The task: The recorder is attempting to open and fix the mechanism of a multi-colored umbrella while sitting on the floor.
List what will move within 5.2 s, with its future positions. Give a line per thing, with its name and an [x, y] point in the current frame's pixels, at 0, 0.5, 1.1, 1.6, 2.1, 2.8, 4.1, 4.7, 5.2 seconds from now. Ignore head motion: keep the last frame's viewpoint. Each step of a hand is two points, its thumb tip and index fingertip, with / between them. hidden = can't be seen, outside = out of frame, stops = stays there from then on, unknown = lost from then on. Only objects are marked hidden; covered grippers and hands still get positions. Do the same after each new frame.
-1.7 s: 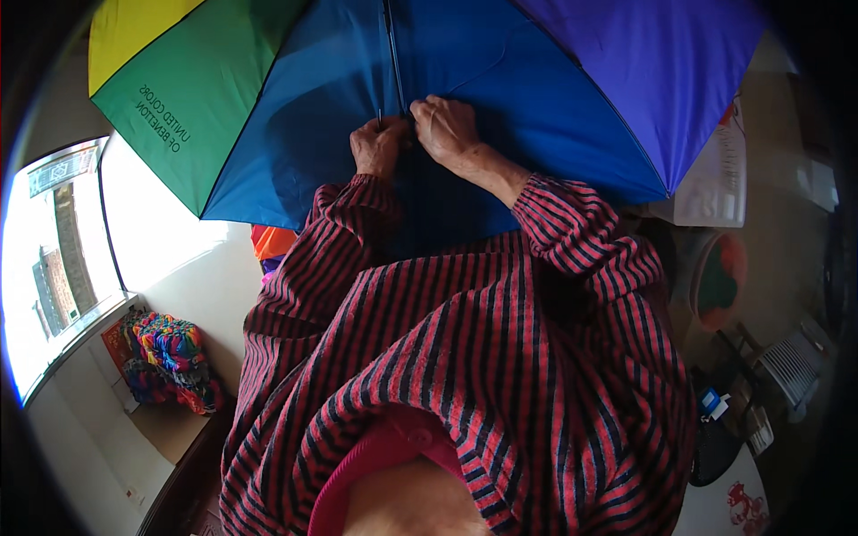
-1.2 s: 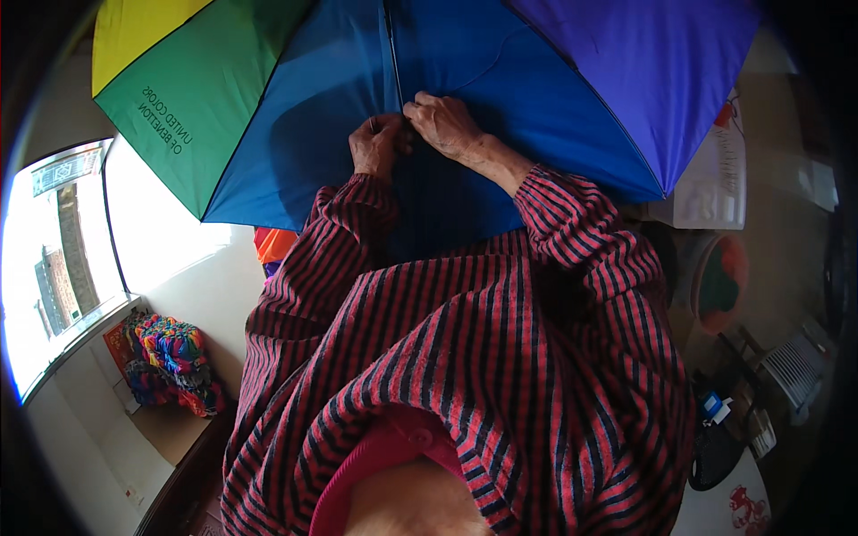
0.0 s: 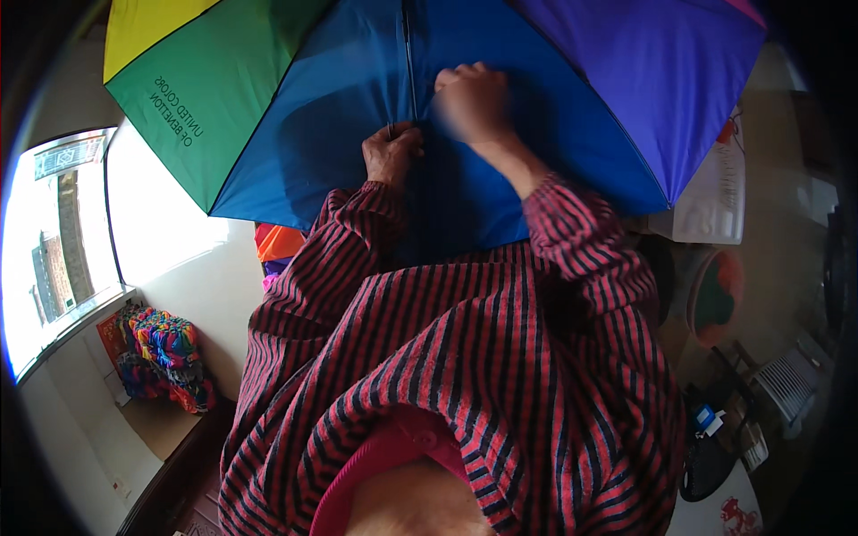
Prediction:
multi-colored umbrella: [429, 96] [425, 101] [430, 96] [429, 95] [427, 94] [427, 94] [430, 90] [449, 88] [452, 83]
sewing needle with thread: hidden hidden [417, 113] [419, 114] [593, 22] [418, 110] [405, 112] [421, 71] outside
small black thread snips: [391, 133] [388, 135] [382, 131] [384, 131] [393, 132] [383, 133] [366, 130] hidden hidden
left hand: [418, 129]/[415, 126] [417, 131]/[415, 129] [400, 123]/[408, 131] [403, 123]/[409, 127] [418, 130]/[415, 128] [411, 130]/[409, 127] [390, 115]/[393, 117] [402, 117]/[404, 119] [415, 133]/[418, 118]
right hand: [448, 76]/[451, 78] [428, 122]/[429, 125] [426, 114]/[428, 112] [429, 116]/[430, 117] [615, 17]/[608, 24] [425, 120]/[430, 118] [410, 117]/[415, 115] [421, 74]/[427, 79] outside

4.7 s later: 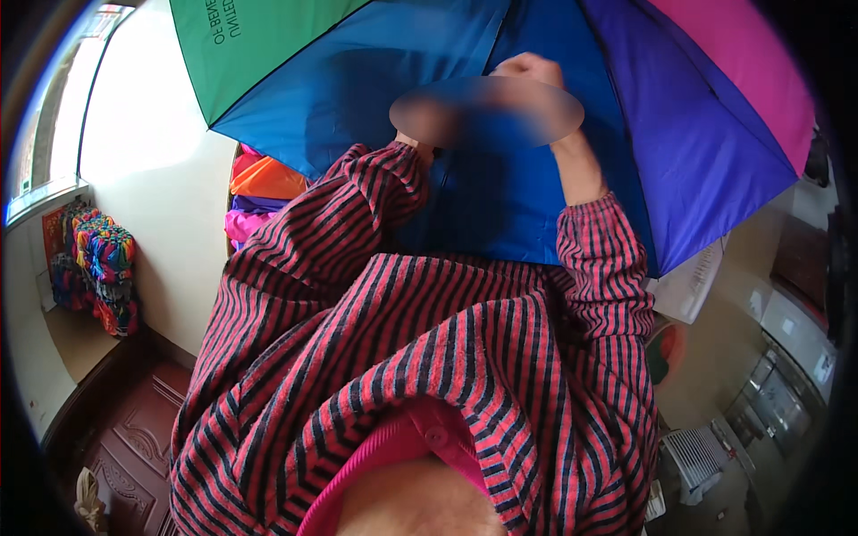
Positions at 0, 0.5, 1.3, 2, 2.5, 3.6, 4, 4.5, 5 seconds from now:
multi-colored umbrella: [503, 96] [508, 93] [500, 91] [486, 86] [484, 91] [494, 57] [509, 44] stops
sewing needle with thread: [493, 72] [606, 51] [469, 102] [462, 19] hidden [684, 81] [532, 14] [505, 15] hidden
small black thread snips: hidden hidden [425, 113] [450, 105] hidden [408, 77] [454, 29] [453, 27] [458, 12]
left hand: [447, 103]/[447, 106] [452, 123]/[460, 110] [453, 94]/[452, 98] [460, 108]/[456, 106] [460, 123]/[447, 112] [426, 69]/[428, 64] [477, 11]/[478, 8] [477, 9]/[478, 9] [485, 12]/[484, 17]
right hand: [493, 75]/[494, 81] [644, 24]/[640, 24] [482, 90]/[482, 91] outside [281, 47]/[288, 40] [708, 81]/[712, 71] [532, 20]/[532, 22] [513, 20]/[513, 23] [510, 14]/[508, 15]

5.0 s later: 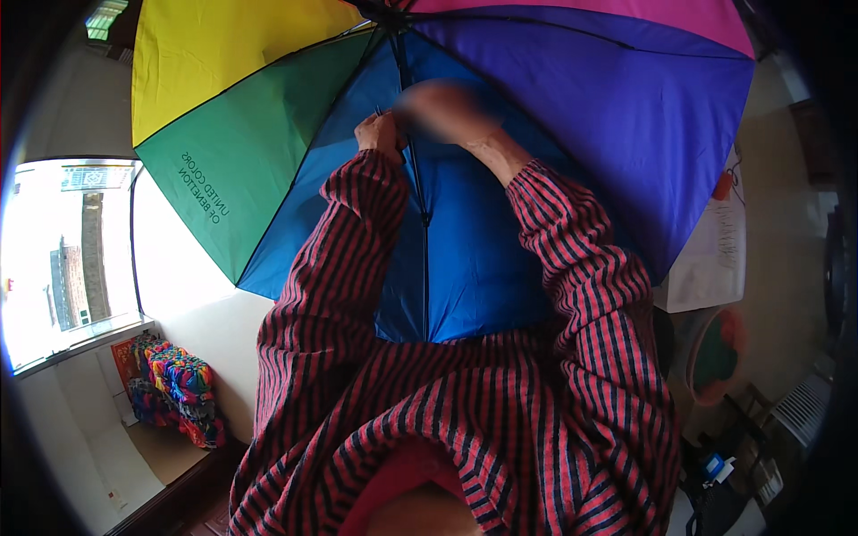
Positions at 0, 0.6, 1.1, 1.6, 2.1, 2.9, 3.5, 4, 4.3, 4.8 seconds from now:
sewing needle with thread: hidden hidden [532, 40] [418, 111] [412, 107] [432, 105] [488, 88] [422, 106] [410, 100] [382, 76]
right hand: [420, 104]/[420, 105] [424, 99]/[424, 101] [534, 35]/[524, 38] [431, 109]/[430, 109] [427, 105]/[426, 105] [442, 93]/[442, 95] [518, 52]/[519, 52] [433, 107]/[432, 105] [420, 105]/[421, 96] [386, 85]/[391, 82]

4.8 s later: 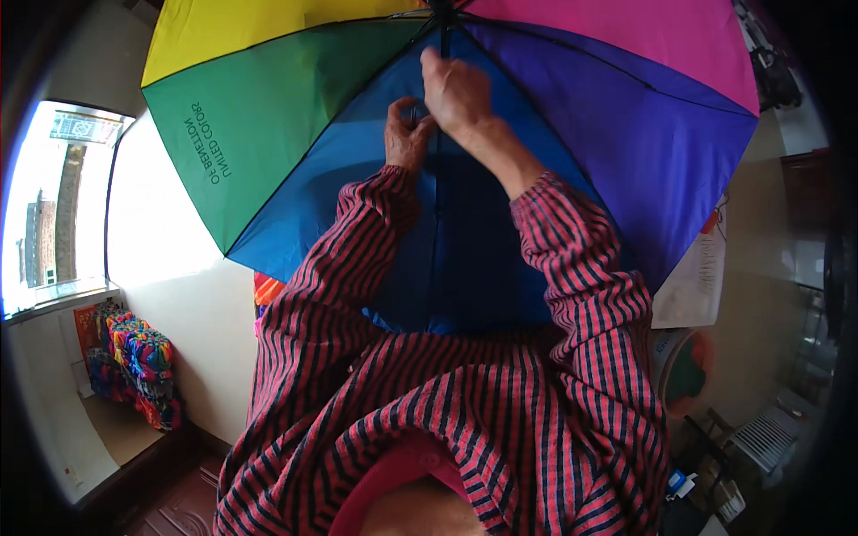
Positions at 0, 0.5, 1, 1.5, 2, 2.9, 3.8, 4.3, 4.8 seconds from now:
sewing needle with thread: [424, 64] [469, 4] [424, 85] [505, 19] [421, 20] [441, 97] [259, 114] [233, 202] [272, 336]
small black thread snips: [413, 115] [408, 114] [404, 114] [419, 116] [435, 119] [406, 121] [420, 117] [418, 130] [415, 144]
left hand: [431, 116]/[417, 104] [439, 103]/[433, 87] [414, 83]/[415, 85] [432, 103]/[432, 101] [446, 118]/[442, 102] [418, 93]/[418, 94] [439, 113]/[426, 106] [433, 108]/[428, 105] [434, 138]/[421, 132]
right hand: [426, 73]/[430, 71] outside [433, 85]/[435, 86] outside outside [440, 80]/[442, 78] [278, 138]/[277, 125] [258, 216]/[258, 202] [304, 342]/[304, 332]

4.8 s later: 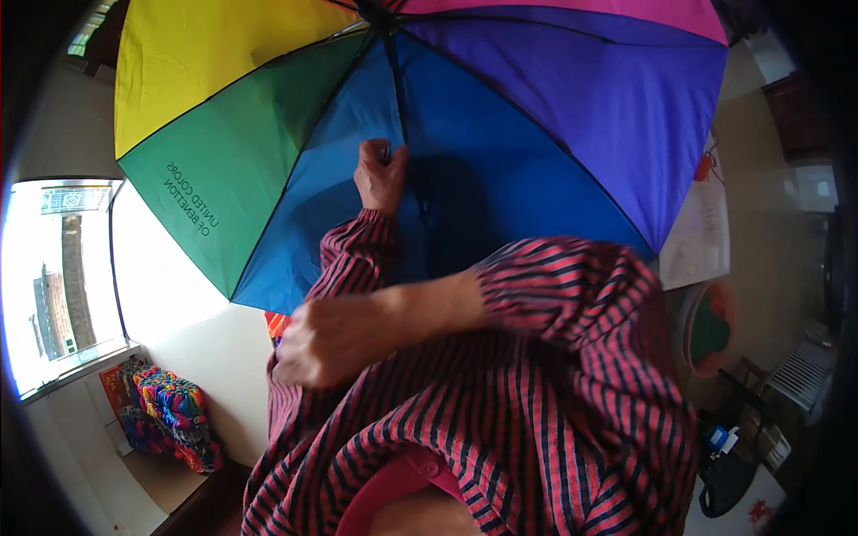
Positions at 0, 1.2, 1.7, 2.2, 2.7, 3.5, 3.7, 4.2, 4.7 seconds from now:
multi-colored umbrella: [416, 127] [422, 118] [421, 116] [420, 178] [419, 202] [418, 192] [416, 190] stops
sewing needle with thread: [277, 368] [520, 143] [529, 135] [515, 90] [429, 169] [412, 203] stops
small black thread snips: [385, 154] hidden hidden hidden [395, 217] [387, 218] [399, 215] [398, 216] [379, 214]
left hand: [401, 144]/[388, 141] [418, 220]/[402, 210] [417, 223]/[402, 212] [413, 216]/[401, 208] [414, 219]/[414, 216] [405, 210]/[408, 211] [397, 208]/[401, 211] [396, 209]/[399, 213] [403, 209]/[406, 210]
right hand: [309, 368]/[306, 359] [527, 148]/[530, 146] [540, 128]/[541, 121] [540, 89]/[539, 87] [433, 180]/[437, 181] [423, 206]/[426, 206] [424, 200]/[426, 196] [420, 201]/[429, 201] [423, 206]/[425, 204]

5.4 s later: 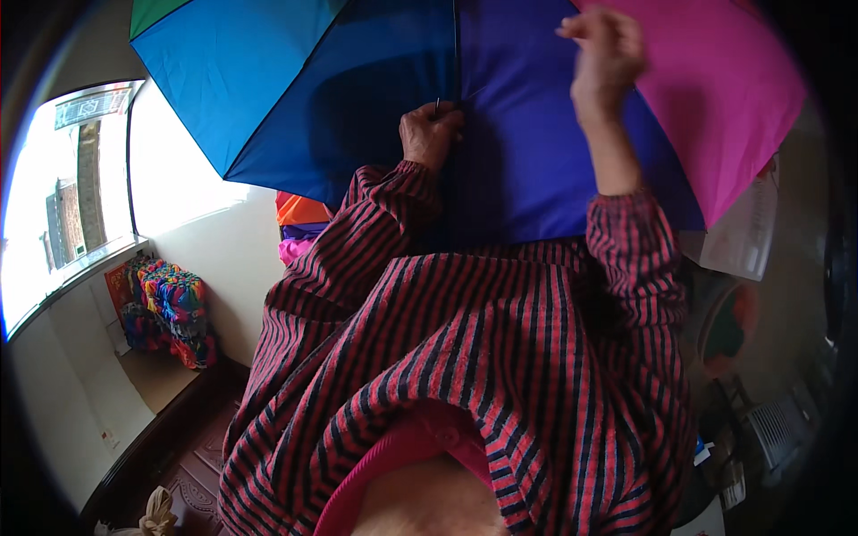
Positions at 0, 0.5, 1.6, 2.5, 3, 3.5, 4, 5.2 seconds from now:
multi-colored umbrella: [469, 94] [467, 94] [465, 84] [466, 86] [472, 79] [477, 75] [483, 91] [492, 85]
sewing needle with thread: [560, 29] [464, 102] [461, 92] [462, 102] [445, 87] [438, 64] [471, 9] [501, 13]
left hand: [461, 115]/[455, 109] [458, 111]/[457, 108] [453, 103]/[454, 105] [458, 111]/[457, 107] [442, 106]/[438, 105] [444, 107]/[440, 109] [446, 95]/[443, 96] [439, 131]/[458, 112]
right hand: [570, 15]/[564, 21] [479, 103]/[478, 106] [476, 98]/[481, 96] [475, 104]/[476, 103] [454, 105]/[461, 102] [443, 80]/[444, 77] [469, 10]/[473, 15] [497, 13]/[498, 19]

